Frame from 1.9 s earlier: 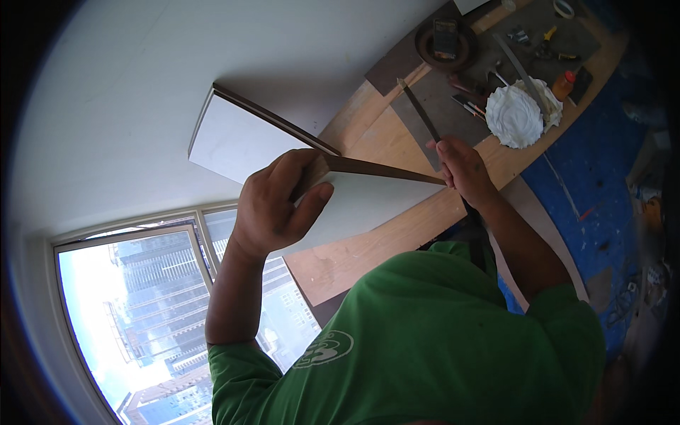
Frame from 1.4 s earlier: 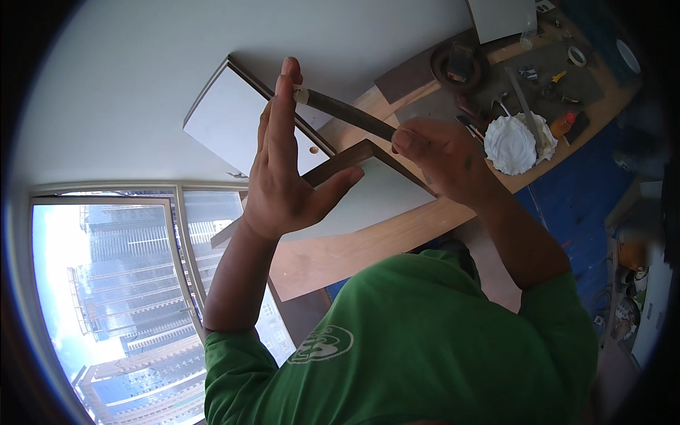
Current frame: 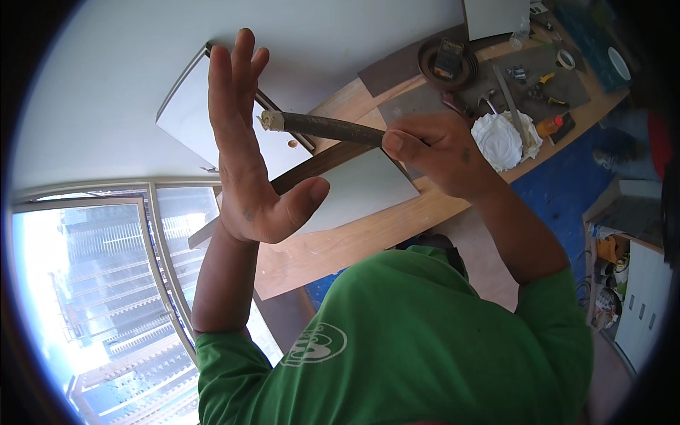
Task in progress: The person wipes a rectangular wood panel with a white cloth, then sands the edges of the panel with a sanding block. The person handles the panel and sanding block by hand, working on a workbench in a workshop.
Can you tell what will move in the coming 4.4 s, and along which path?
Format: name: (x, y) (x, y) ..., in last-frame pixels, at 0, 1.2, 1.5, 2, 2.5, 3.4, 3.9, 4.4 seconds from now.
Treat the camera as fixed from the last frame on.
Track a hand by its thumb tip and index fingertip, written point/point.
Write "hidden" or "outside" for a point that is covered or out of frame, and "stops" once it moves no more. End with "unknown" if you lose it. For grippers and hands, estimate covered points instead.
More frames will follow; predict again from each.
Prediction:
white panel with brown wood edging: (338, 200) hidden hidden hidden hidden (346, 176) (345, 173) (352, 178)
long metal file with black handle: (380, 138) (374, 140) (406, 140) (392, 134) (374, 141) (371, 137) (394, 149) (405, 152)

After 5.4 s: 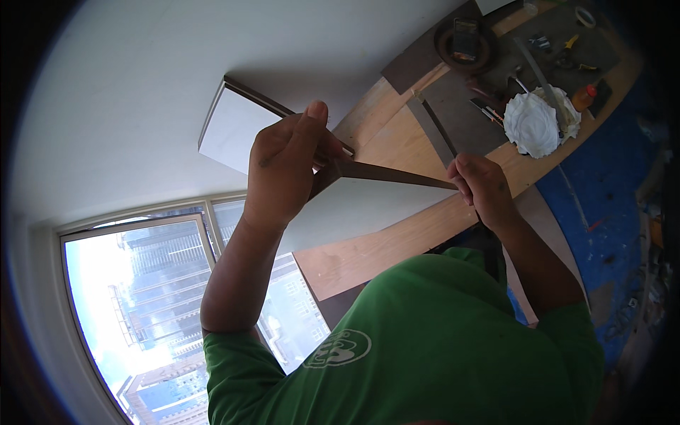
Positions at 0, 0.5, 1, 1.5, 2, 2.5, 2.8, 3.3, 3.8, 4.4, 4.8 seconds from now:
white panel with brown wood edging: (345, 210) (347, 207) (349, 204) (363, 200) (377, 199) (370, 204) (364, 216) (385, 213) (359, 228) (331, 250) (337, 265)
long metal file with black handle: (455, 155) (458, 156) (458, 158) (460, 166) (490, 164) stops
wooden sanding block with black sandpaper: (600, 98) (600, 98) (600, 98) (600, 98) (600, 98) (600, 98) (600, 98) (600, 98) (600, 98) hidden (475, 99)
left hand: (329, 109)/(333, 148) (333, 134)/(343, 159) (306, 125)/(343, 153) (328, 157)/(331, 145) (334, 183)/(335, 154) (326, 188)/(345, 172) (364, 185)/(344, 147) (348, 189)/(350, 196) (359, 189)/(349, 202) (366, 191)/(349, 195) (391, 216)/(322, 200)
right hand: (457, 155)/(453, 181) (462, 156)/(456, 179) (461, 158)/(456, 179) (459, 165)/(458, 170) (475, 161)/(476, 157) (482, 155)/(484, 154) (527, 189)/(532, 199) (590, 112)/(591, 121) (582, 83)/(602, 95) unknown

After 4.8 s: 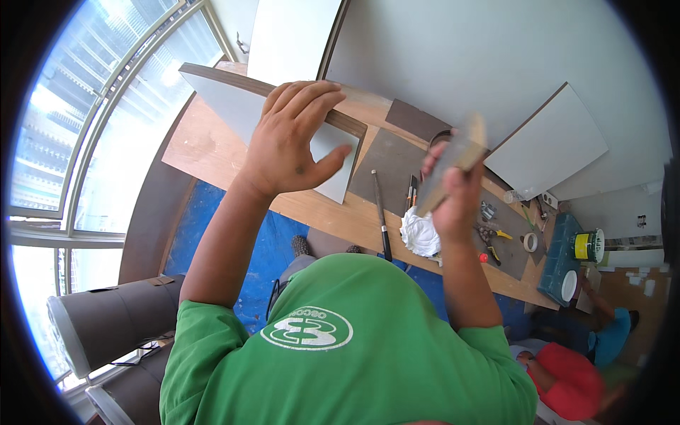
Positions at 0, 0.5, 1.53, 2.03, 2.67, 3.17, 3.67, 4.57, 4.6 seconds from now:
white panel with brown wood edging: (287, 133) (269, 133) (323, 152) (295, 133) (276, 126) (275, 124) (295, 134) (313, 155) (312, 154)
wooden sanding block with black sandpaper: (452, 167) (400, 141) (374, 130) (406, 173) (381, 179) (386, 153) (394, 171) (353, 135) (352, 133)
left hand: (351, 151)/(342, 96) (350, 137)/(349, 86) (341, 128)/(340, 103) (362, 131)/(350, 124) (325, 148)/(337, 81) (332, 143)/(343, 80) (351, 149)/(348, 123) (339, 135)/(345, 119) (340, 135)/(346, 120)
right hand: (455, 170)/(460, 134) (365, 150)/(392, 112) (392, 158)/(408, 126) (424, 154)/(422, 132) (359, 170)/(383, 134) (364, 159)/(389, 125) (383, 177)/(410, 148) (400, 111)/(384, 96) (401, 108)/(384, 93)

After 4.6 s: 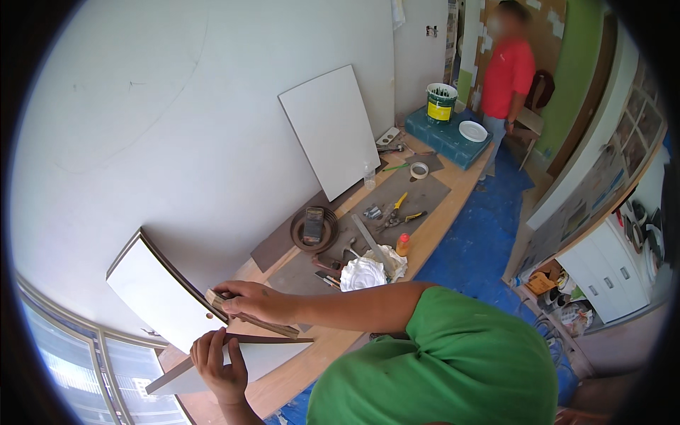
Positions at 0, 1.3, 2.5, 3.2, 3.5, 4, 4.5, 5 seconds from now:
white panel with brown wood edging: (236, 363) (234, 364) (203, 367) (211, 361) (211, 360) (216, 361) (212, 367) (214, 368)
wooden sanding block with black sandpaper: (251, 314) (277, 321) (239, 314) (292, 311) (292, 307) (225, 305) (234, 316) (232, 306)
left hand: (232, 341)/(223, 333) (246, 351)/(230, 348) (250, 329)/(192, 323) (231, 319)/(224, 324) (223, 314)/(219, 320) (188, 327)/(193, 332) stops
right hand: (224, 301)/(216, 299) (240, 307)/(236, 311) (223, 323)/(221, 308) (267, 304)/(263, 298) (271, 286)/(264, 288) (206, 305)/(197, 280) (205, 310)/(196, 285) (216, 311)/(205, 276)

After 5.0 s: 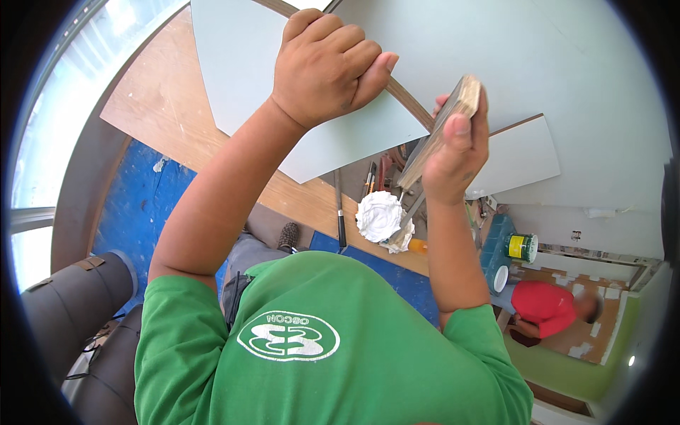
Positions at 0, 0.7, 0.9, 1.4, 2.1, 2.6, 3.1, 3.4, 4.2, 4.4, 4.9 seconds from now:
white panel with brown wood edging: (297, 96) (294, 98) (292, 95) (310, 104) (347, 111) (352, 111) (341, 102) (334, 98) (348, 104) stops
wooden sanding block with black sandpaper: (440, 132) (429, 164) (427, 150) (410, 172) (416, 198) (415, 166) (403, 148) (407, 135) (426, 111) (426, 129) (418, 136)
left hand: (386, 54)/(364, 63) (383, 57)/(362, 65) (378, 57)/(357, 67) (371, 56)/(347, 67) (430, 104)/(397, 111) (413, 106)/(402, 105) (401, 81)/(380, 87) (400, 79)/(381, 86) (393, 75)/(375, 82) stops
right hand: (452, 118)/(462, 86) (444, 160)/(454, 116) (428, 153)/(457, 109) (408, 168)/(429, 129) (433, 182)/(432, 149) (434, 154)/(431, 123) (411, 139)/(430, 109) (411, 127)/(431, 97) (428, 108)/(445, 80) (427, 120)/(445, 90) (423, 120)/(444, 89)

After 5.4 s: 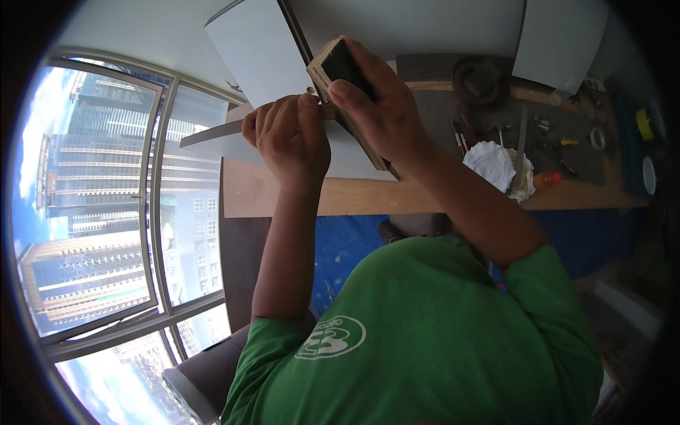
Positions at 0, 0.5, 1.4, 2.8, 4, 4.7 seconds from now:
white panel with brown wood edging: (297, 145) (293, 147) (280, 152) (284, 164) (269, 164) (268, 162)
wooden sanding block with black sandpaper: (346, 96) (375, 135) (429, 142) (368, 112) (457, 169) (453, 170)
left hand: (308, 97)/(312, 106) (311, 94)/(313, 105) (339, 95)/(334, 105) (234, 125)/(243, 130) (343, 113)/(327, 137) (332, 106)/(332, 132)
right hand: (333, 104)/(347, 54) (361, 125)/(374, 75) (427, 115)/(427, 88) (382, 140)/(360, 82) (447, 174)/(445, 137) (440, 176)/(438, 137)

